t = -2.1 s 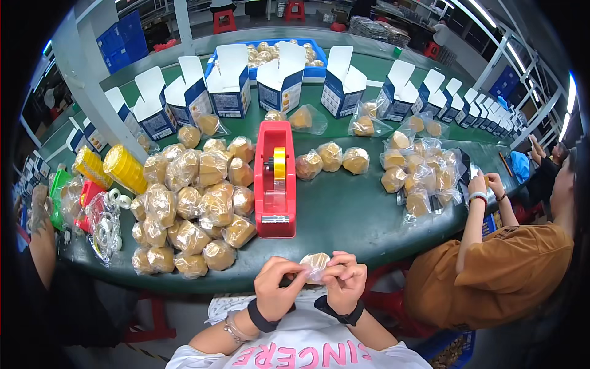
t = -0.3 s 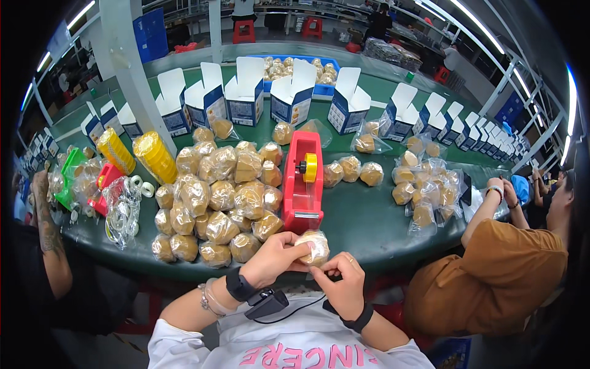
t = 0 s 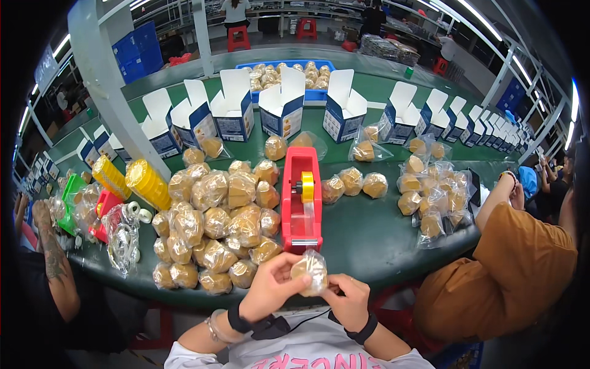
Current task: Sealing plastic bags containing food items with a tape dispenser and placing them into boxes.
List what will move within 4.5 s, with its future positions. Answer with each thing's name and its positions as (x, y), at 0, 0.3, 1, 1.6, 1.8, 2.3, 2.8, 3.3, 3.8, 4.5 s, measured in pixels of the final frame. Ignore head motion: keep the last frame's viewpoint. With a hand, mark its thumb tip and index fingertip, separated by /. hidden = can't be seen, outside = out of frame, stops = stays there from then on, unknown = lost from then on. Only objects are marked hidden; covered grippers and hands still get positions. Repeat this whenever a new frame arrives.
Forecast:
bagged golden faceted item: (310, 273) (311, 278) (308, 265) (305, 269) (291, 273) (310, 126) (289, 142) stops
bagged golden faceted item: (364, 151) (364, 151) (364, 151) (364, 151) (364, 151) (364, 151) (327, 139) (358, 198) (373, 251) (360, 252)
left hand: (308, 277)/(309, 262) (304, 284)/(305, 256) (300, 280)/(297, 258) (309, 287)/(296, 254) (300, 296)/(288, 262) (295, 290)/(281, 244) (270, 270)/(262, 231) (335, 295)/(330, 259) (365, 278)/(356, 271) (346, 276)/(343, 273)
right hand: (318, 288)/(326, 282) (323, 283)/(325, 278) (293, 280)/(314, 250) (306, 281)/(309, 249) (294, 288)/(297, 255) (315, 136)/(313, 116) (336, 134)/(340, 135) (375, 189)/(371, 195) (400, 280)/(406, 267) (364, 277)/(373, 258)

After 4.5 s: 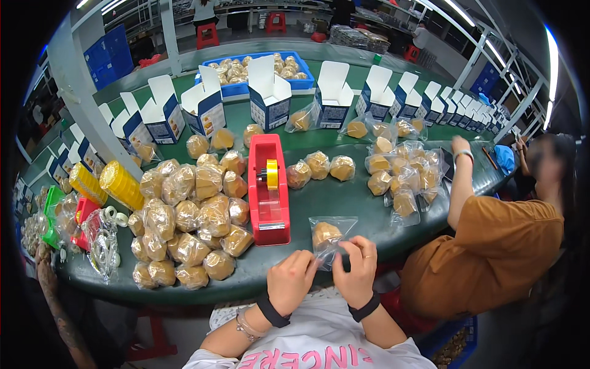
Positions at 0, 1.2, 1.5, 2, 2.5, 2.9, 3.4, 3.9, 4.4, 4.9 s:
bagged golden faceted item: (326, 236) (315, 257) (315, 249) (314, 242) (320, 250) (319, 267) (298, 307) (279, 266) (285, 262) (286, 272)
left hand: (315, 262)/(311, 259) (307, 262)/(299, 244) (320, 261)/(301, 228) (310, 253)/(315, 242) (325, 255)/(321, 245) (318, 278)/(318, 271) (289, 303)/(284, 284) (272, 265)/(266, 252) (280, 267)/(272, 263) (281, 280)/(275, 256)
right hand: (334, 262)/(340, 241) (325, 246)/(320, 228) (349, 241)/(345, 222) (320, 252)/(333, 245) (322, 262)/(335, 259) (310, 279)/(328, 252) (288, 318)/(296, 292) (272, 224)/(273, 220) (286, 289)/(291, 289) (296, 274)/(287, 268)

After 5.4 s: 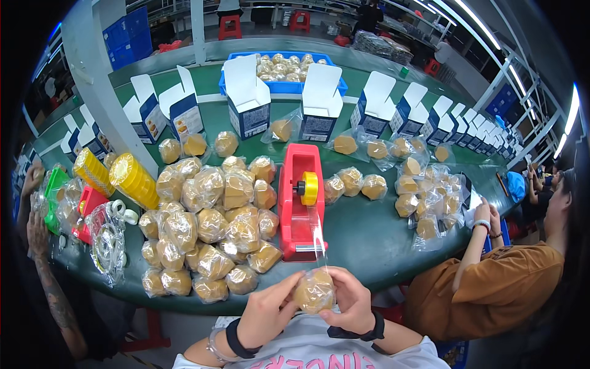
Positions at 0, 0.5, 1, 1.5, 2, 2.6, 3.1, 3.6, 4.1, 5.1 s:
bagged golden faceted item: (314, 291) (318, 283) (312, 284) (348, 132) (292, 140) stops
bagged golden faceted item: (345, 144) (345, 144) (345, 144) (326, 133) (312, 126) (346, 263) (366, 275) (353, 281) (348, 273) (351, 295)
left hand: (300, 304)/(299, 268) (328, 305)/(305, 262) (323, 307)/(300, 267) (314, 303)/(278, 250) (268, 273)/(250, 227) (352, 285)/(351, 262) (353, 299)/(355, 286) (341, 295)/(344, 278) (339, 290)/(344, 269) (338, 305)/(338, 295)
right hand: (318, 311)/(323, 267) (322, 296)/(331, 270) (315, 297)/(322, 264) (343, 153)/(352, 117) (321, 123)/(323, 115) (368, 276)/(362, 267) (361, 285)/(387, 263) (367, 273)/(367, 269) (361, 280)/(358, 271) (339, 308)/(354, 282)

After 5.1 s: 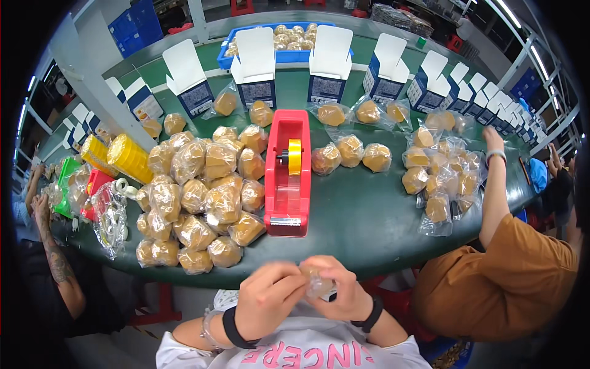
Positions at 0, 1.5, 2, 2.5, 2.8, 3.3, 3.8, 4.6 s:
bagged golden faceted item: (316, 281) (280, 280) (286, 270) (279, 270) (279, 264) (280, 264) (274, 265) (286, 96)
left hand: (301, 291)/(299, 279) (272, 298)/(265, 267) (273, 285)/(277, 271) (256, 272)/(253, 248) (282, 278)/(268, 249) (280, 281)/(259, 251) (280, 289)/(256, 254) (228, 271)/(197, 220)
right hand: (304, 293)/(318, 267) (287, 302)/(291, 272) (275, 287)/(286, 249) (274, 290)/(286, 250) (276, 290)/(287, 258) (273, 293)/(303, 251) (270, 278)/(275, 247) (285, 105)/(291, 85)

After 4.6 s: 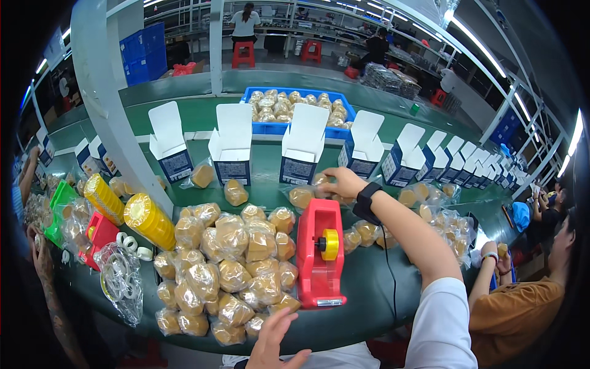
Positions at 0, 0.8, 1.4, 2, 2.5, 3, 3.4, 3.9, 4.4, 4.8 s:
bagged golden faceted item: (323, 184) (327, 202) stops
bagged golden faceted item: hidden (394, 307) (397, 330) (368, 340) (369, 341) (378, 329) (377, 314) (373, 317) outside (326, 351)
left hand: (310, 349)/(292, 318) (374, 353)/(374, 330) (372, 353)/(367, 355) (363, 359)/(354, 364) (352, 361)/(345, 365) (374, 341)/(369, 320) (365, 330)/(368, 322) (367, 328)/(368, 320) outside/(347, 360) (324, 352)/(317, 337)
right hand: (321, 193)/(324, 171) (401, 282)/(402, 284) (381, 338)/(397, 320) (354, 344)/(369, 326) (370, 339)/(379, 322) (384, 325)/(384, 309) (370, 323)/(383, 321) (367, 332)/(383, 326) outside/(354, 368) (336, 310)/(335, 312)

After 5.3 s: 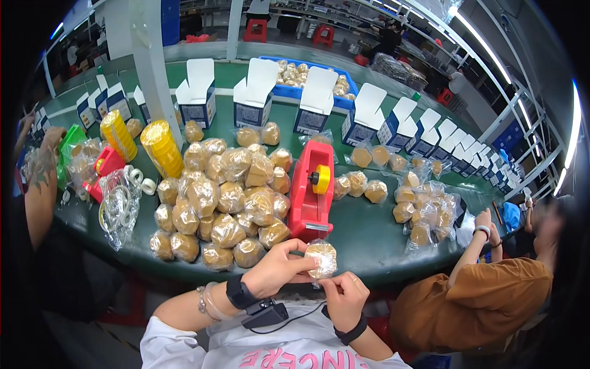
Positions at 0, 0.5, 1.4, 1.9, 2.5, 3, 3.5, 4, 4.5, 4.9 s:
bagged golden faceted item: (321, 259) (323, 272) (320, 252) (305, 250) (352, 114) (309, 132) stops
bagged golden faceted item: (360, 156) (360, 156) (360, 156) (360, 156) (360, 156) (340, 158) (351, 226) (350, 244) (359, 232) (350, 229)
left hand: (318, 259)/(315, 254) (317, 277)/(322, 248) (331, 267)/(314, 228) (318, 266)/(301, 229) (318, 239)/(296, 184) (274, 218)/(259, 175) (356, 275)/(358, 235) (358, 262)/(353, 259) (341, 250)/(342, 255) (347, 248)/(345, 243)
right hand: (328, 279)/(330, 281) (331, 272)/(325, 256) (317, 264)/(334, 231) (303, 264)/(321, 229) (348, 130)/(352, 102) (334, 133)/(337, 123) (377, 205)/(385, 210) (375, 264)/(383, 250) (356, 260)/(379, 234) (348, 265)/(372, 236)

